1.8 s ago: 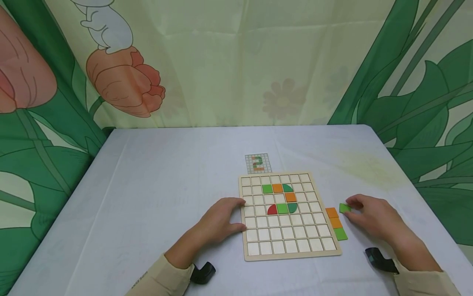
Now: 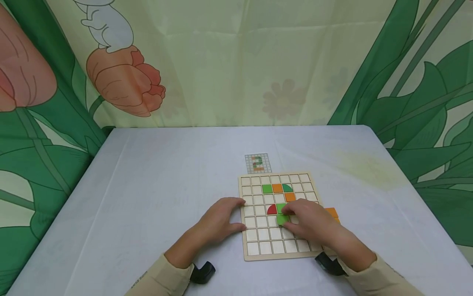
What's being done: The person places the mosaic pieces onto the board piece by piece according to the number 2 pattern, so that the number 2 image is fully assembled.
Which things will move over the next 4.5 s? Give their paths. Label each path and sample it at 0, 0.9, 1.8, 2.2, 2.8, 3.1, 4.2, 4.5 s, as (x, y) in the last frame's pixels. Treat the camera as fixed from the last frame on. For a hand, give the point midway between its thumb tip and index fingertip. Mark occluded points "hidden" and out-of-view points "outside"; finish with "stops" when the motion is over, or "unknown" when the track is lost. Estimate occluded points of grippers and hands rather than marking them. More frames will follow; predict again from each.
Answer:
right hand: (286, 221) (279, 222) (277, 222) (281, 218) (305, 212) (318, 209) (335, 213) (334, 212)

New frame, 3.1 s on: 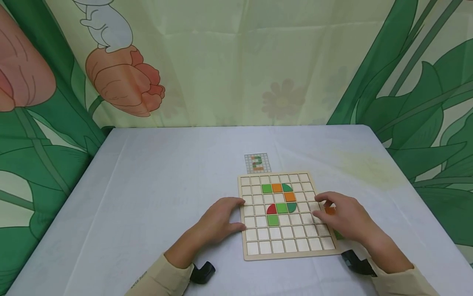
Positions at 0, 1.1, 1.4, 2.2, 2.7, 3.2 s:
orange square tile: (330, 210) (331, 211) (331, 209) (330, 204) (317, 205) (298, 213)
right hand: (317, 208) (334, 212) (333, 211) (329, 206) (316, 207) (296, 215)

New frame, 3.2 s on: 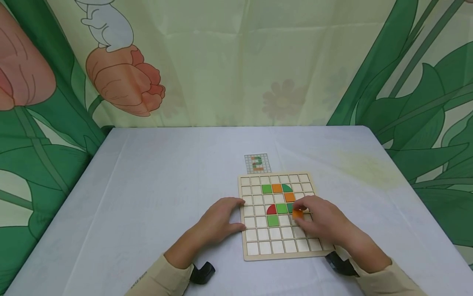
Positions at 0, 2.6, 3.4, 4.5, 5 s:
orange square tile: (298, 214) (276, 232) stops
right hand: (297, 216) (275, 232) (280, 227) (336, 217) (337, 218)

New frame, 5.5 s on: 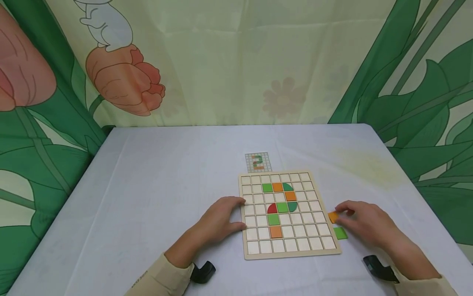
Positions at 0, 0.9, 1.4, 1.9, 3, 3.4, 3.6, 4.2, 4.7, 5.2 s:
orange square tile: (334, 217) (337, 212) (322, 214) (303, 219) (287, 228) (286, 227) (286, 226) (289, 230) stops
right hand: (339, 218) (338, 215) (323, 216) (305, 222) (291, 230) (291, 229) (290, 229) (292, 232) (291, 232) (296, 225)

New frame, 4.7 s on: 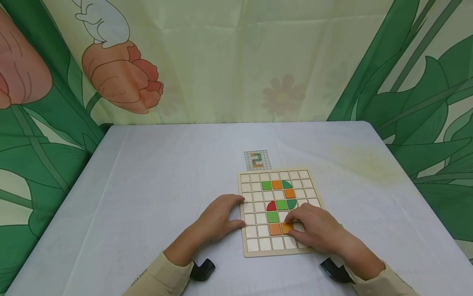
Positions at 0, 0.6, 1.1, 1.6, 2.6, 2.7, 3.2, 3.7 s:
light green square tile: (341, 226) (341, 226) (341, 226) (341, 226) (338, 226) (338, 225) (332, 221) (316, 223)
right hand: (290, 230) (296, 222) (319, 217) (337, 225) (341, 228) (341, 228) (336, 222) (319, 224)

